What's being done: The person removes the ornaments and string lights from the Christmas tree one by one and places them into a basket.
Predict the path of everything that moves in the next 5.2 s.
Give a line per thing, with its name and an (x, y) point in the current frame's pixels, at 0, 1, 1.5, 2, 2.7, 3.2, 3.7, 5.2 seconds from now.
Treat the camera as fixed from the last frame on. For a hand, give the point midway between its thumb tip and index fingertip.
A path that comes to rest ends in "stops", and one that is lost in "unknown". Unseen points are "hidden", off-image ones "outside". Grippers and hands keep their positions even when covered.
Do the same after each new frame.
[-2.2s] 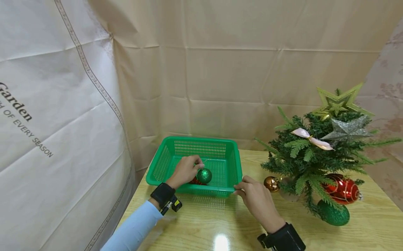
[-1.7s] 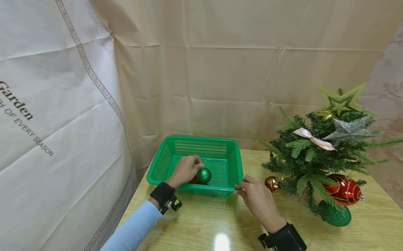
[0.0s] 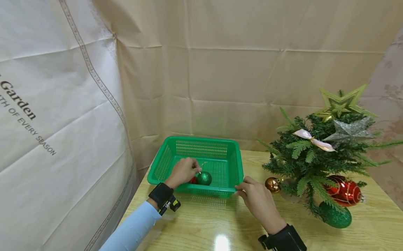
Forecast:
small green glitter ball ornament: (205, 178) (223, 161) stops
shiny bronze ball ornament: (273, 185) (273, 185) (273, 185) (273, 185) (274, 190) (273, 189) (272, 186) (247, 172)
left hand: (201, 170) (208, 171) (243, 175) (275, 177) (281, 183) (278, 180) (278, 178) (246, 162)
right hand: (237, 193) (237, 193) (265, 184) (291, 173) (286, 173) (286, 174) (286, 176) (243, 191)

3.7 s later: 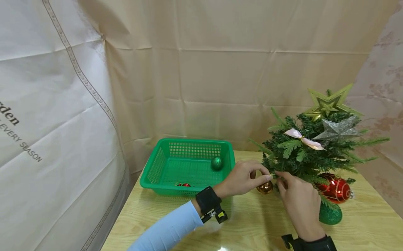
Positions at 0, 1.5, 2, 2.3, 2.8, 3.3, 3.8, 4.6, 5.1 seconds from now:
shiny bronze ball ornament: (264, 186) (241, 172) (237, 170) (234, 169) (232, 169) (230, 168) (228, 168) (223, 168) (220, 168)
left hand: (270, 178) (239, 163) (235, 161) (233, 161) (230, 160) (227, 159) (225, 159) (220, 159) (217, 159)
right hand: (278, 176) (236, 192) (230, 192) stops

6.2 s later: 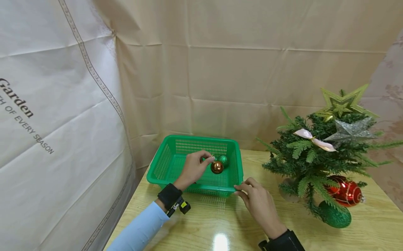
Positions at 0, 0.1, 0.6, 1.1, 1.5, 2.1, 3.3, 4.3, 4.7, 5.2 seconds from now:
shiny bronze ball ornament: (217, 167) (217, 167) (215, 167) (213, 168) (211, 170) (209, 172) (205, 174) (202, 177) (201, 178) (215, 177)
left hand: (215, 159) (214, 159) (213, 159) (211, 159) (209, 161) (207, 163) (206, 167) (204, 170) (203, 171) (211, 164)

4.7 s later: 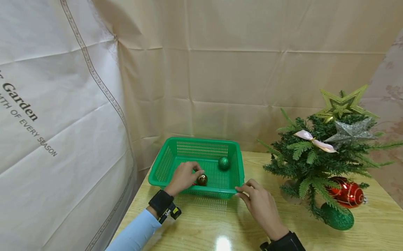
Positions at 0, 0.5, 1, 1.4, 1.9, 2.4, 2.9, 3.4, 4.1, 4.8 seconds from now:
shiny bronze ball ornament: (201, 180) (216, 178) stops
pink ribbon bow: (312, 140) (312, 140) (312, 140) (312, 140) (313, 141) (311, 139) (299, 136) (281, 135) (262, 140) (256, 142)
left hand: (204, 173) (212, 166) (257, 147) (295, 132) (303, 139) (298, 136) (286, 133) (269, 134) (253, 139) (246, 140)
right hand: (237, 194) (241, 191) (294, 159) (316, 148) (301, 151) (299, 152) (292, 153) (239, 192) stops

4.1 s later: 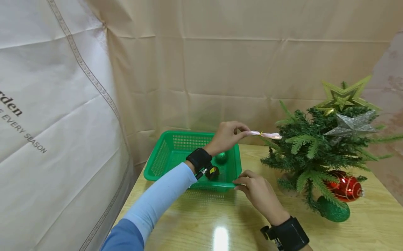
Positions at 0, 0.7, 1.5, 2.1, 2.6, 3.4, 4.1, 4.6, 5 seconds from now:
pink ribbon bow: (261, 134) (254, 136) (246, 139) (242, 141) (239, 143) (234, 144) (229, 147) (226, 149) (223, 149)
left hand: (251, 133) (244, 135) (238, 138) (233, 140) (230, 141) (225, 143) (221, 145) (218, 147) (215, 148)

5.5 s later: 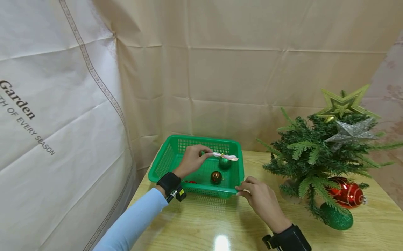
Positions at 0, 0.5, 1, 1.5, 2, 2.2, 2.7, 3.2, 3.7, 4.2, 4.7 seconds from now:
pink ribbon bow: (222, 155) (218, 157) (216, 158) (213, 157) (211, 159) (210, 161) (209, 163) (207, 163) (203, 167) (200, 169) (198, 173)
left hand: (213, 154) (209, 155) (208, 157) (205, 157) (203, 158) (203, 160) (201, 161) (199, 162) (195, 164) (193, 166) (191, 169)

